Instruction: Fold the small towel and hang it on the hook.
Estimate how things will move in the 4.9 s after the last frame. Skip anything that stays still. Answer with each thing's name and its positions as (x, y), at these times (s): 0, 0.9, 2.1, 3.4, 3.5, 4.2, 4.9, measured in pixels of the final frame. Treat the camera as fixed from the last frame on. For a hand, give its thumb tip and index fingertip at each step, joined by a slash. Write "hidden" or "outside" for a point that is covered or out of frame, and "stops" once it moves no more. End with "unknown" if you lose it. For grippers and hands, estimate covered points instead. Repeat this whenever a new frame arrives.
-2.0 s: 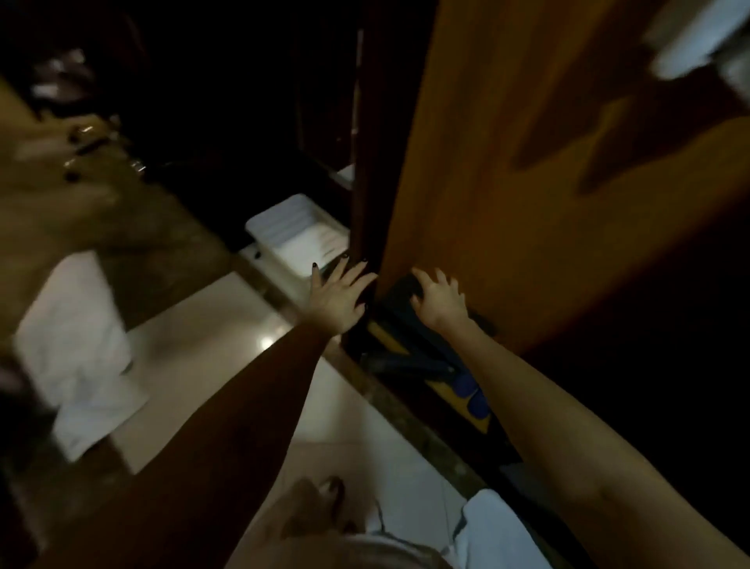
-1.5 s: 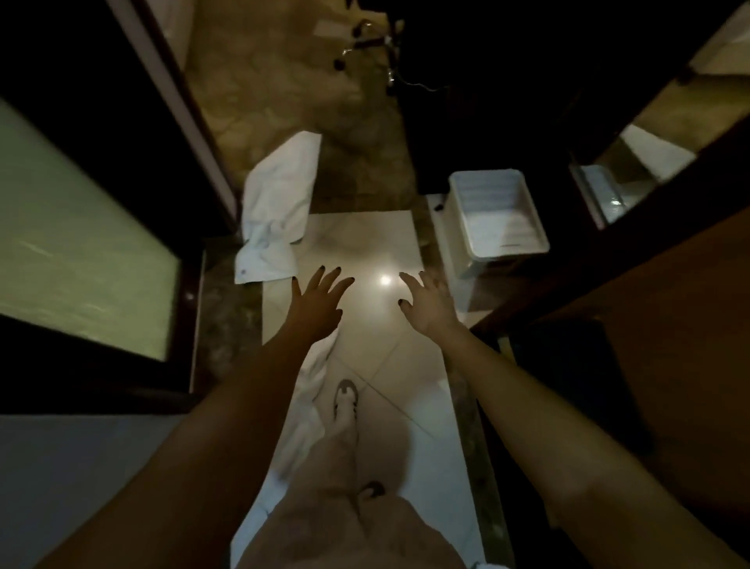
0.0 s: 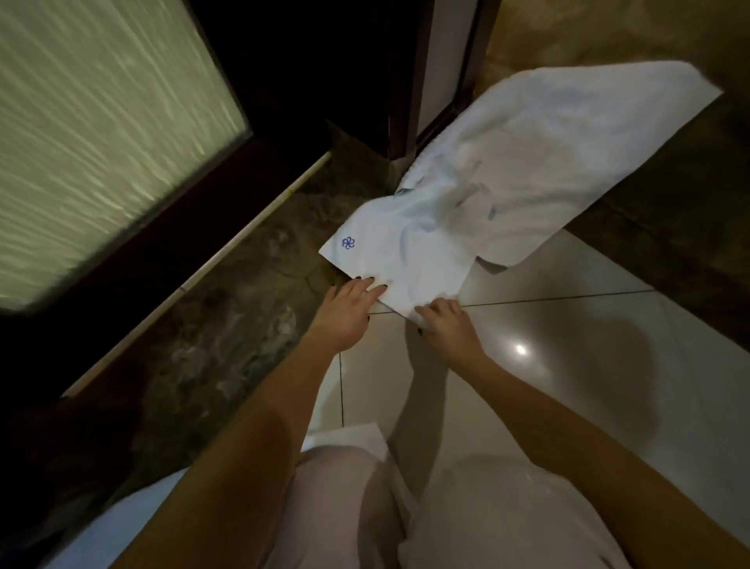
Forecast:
small white towel with flower logo: (398, 252) (535, 160) hidden hidden hidden hidden hidden
left hand: (365, 312)/(381, 281) outside unknown
right hand: (425, 325)/(419, 306) outside unknown

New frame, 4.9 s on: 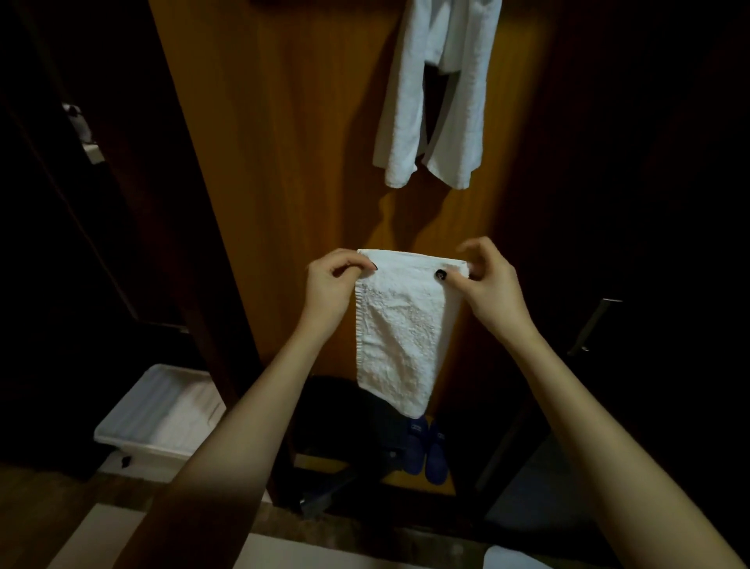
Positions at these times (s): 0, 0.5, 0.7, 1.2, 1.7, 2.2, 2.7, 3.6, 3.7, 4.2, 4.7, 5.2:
small white towel with flower logo: (407, 326) (401, 351) (393, 365) (396, 366) (395, 351) (423, 334) (446, 289) (474, 284) (477, 281) (484, 280) (496, 283) (493, 272)
left hand: (359, 267)/(375, 262) (394, 309)/(396, 279) (395, 310)/(398, 288) (400, 296)/(401, 281) (396, 280)/(388, 268) (412, 293)/(415, 276) (426, 311)/(407, 273) (451, 316)/(435, 275) (455, 311)/(429, 254) (447, 329)/(433, 274) (458, 325)/(441, 291) (436, 324)/(433, 318)
right hand: (437, 269)/(452, 259) (450, 300)/(434, 288) (427, 312)/(424, 304) (409, 286)/(414, 284) (427, 270)/(430, 263) (440, 249)/(445, 206) (456, 242)/(452, 212) (493, 214)/(490, 173) (498, 212)/(495, 171) (512, 208)/(512, 173) (532, 205)/(534, 171) (533, 202)/(536, 170)

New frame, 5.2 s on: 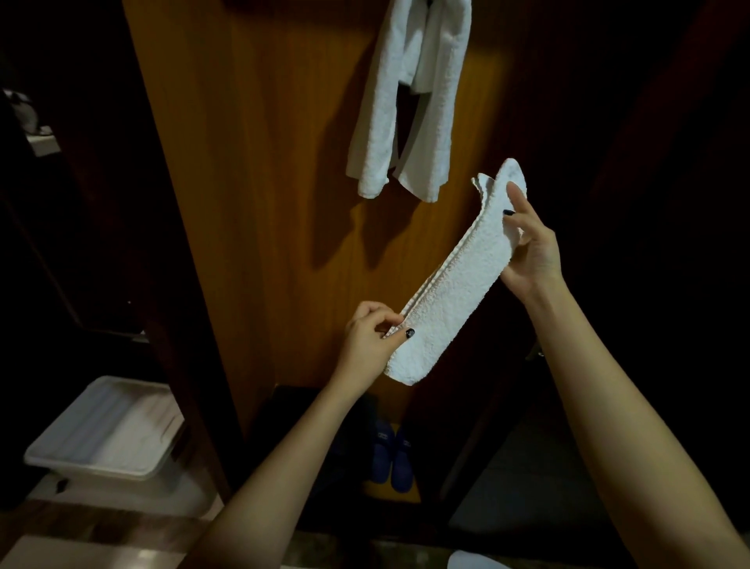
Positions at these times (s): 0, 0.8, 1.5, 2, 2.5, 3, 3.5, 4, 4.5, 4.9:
small white towel with flower logo: (461, 282) (455, 265) (444, 225) (423, 93) outside outside outside outside stops
left hand: (407, 331)/(405, 325) (382, 331)/(392, 326) (352, 265)/(363, 263) (324, 92)/(322, 52) outside outside (375, 24)/(375, 17) outside outside outside
right hand: (497, 218)/(499, 189) (498, 215)/(505, 184) (502, 198)/(517, 171) (517, 91)/(532, 65) outside outside (468, 21)/(461, 26) outside outside outside

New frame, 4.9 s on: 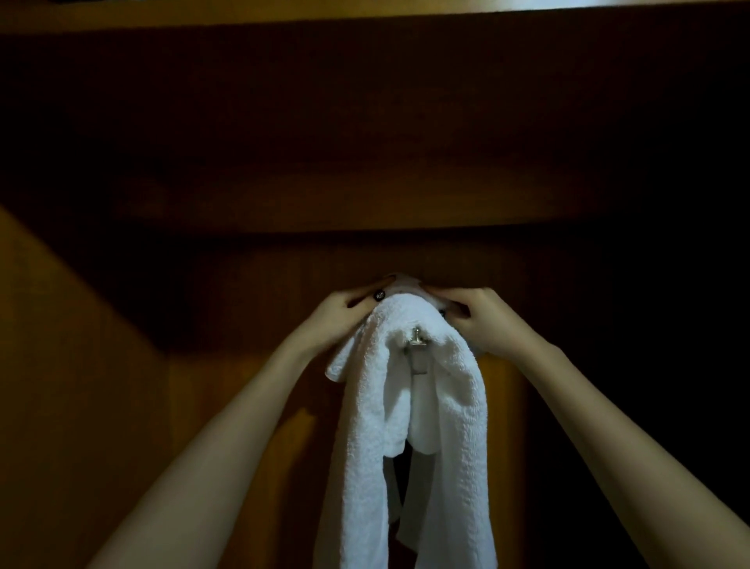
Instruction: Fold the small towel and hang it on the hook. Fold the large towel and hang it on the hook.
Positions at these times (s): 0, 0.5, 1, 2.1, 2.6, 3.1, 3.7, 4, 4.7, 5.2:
small white towel with flower logo: (401, 285) (406, 291) (413, 376) hidden hidden hidden hidden hidden hidden hidden
left hand: (382, 292)/(394, 280) (371, 291)/(382, 315) (331, 359)/(348, 340) unknown
right hand: (444, 310)/(422, 287) (441, 305)/(433, 328) (496, 367)/(481, 325) unknown

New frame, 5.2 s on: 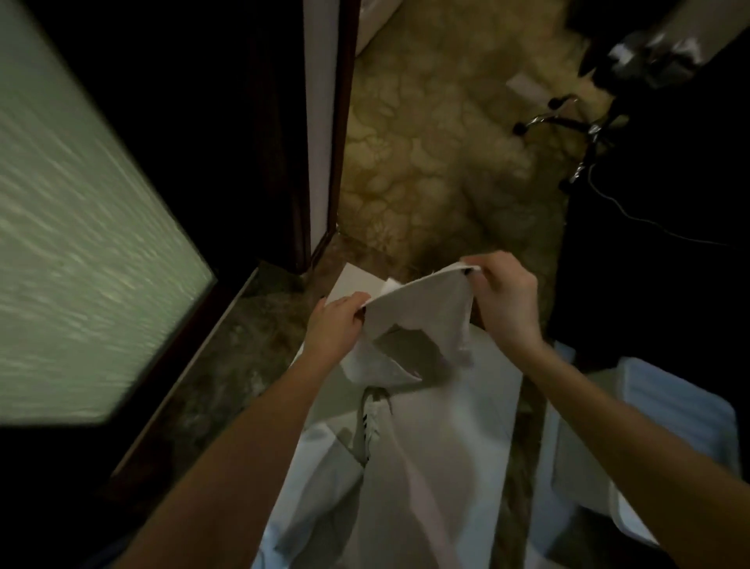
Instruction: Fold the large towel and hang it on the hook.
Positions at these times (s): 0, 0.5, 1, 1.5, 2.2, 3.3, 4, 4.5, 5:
large white textured towel: (412, 317) (458, 458) outside hidden hidden hidden hidden hidden hidden
left hand: (361, 306)/(369, 295) (317, 454)/(355, 408) unknown

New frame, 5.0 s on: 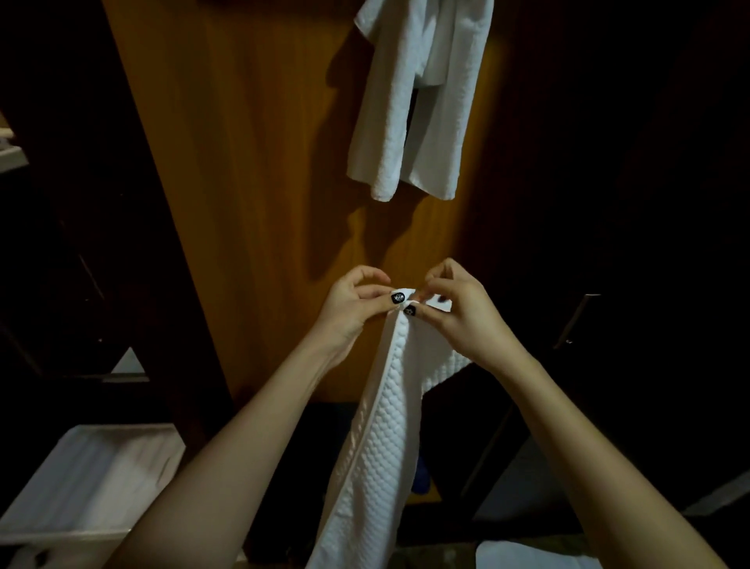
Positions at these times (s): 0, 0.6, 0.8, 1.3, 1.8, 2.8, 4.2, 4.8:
large white textured towel: (381, 428) (396, 417) (397, 413) (395, 415) (355, 371) (417, 373) (373, 393) (368, 392)
left hand: (403, 299)/(390, 282) (403, 306)/(402, 281) (404, 301)/(405, 283) (399, 252)/(399, 242) (327, 226)/(327, 214) (329, 248)/(342, 243) (384, 262)/(388, 244) (355, 245)/(341, 218)
right hand: (405, 307)/(410, 306) (406, 298)/(416, 308) (404, 298)/(416, 306) (443, 332)/(435, 335) (462, 345)/(467, 336) (503, 217)/(507, 223) (395, 268)/(401, 263) (411, 266)/(419, 256)

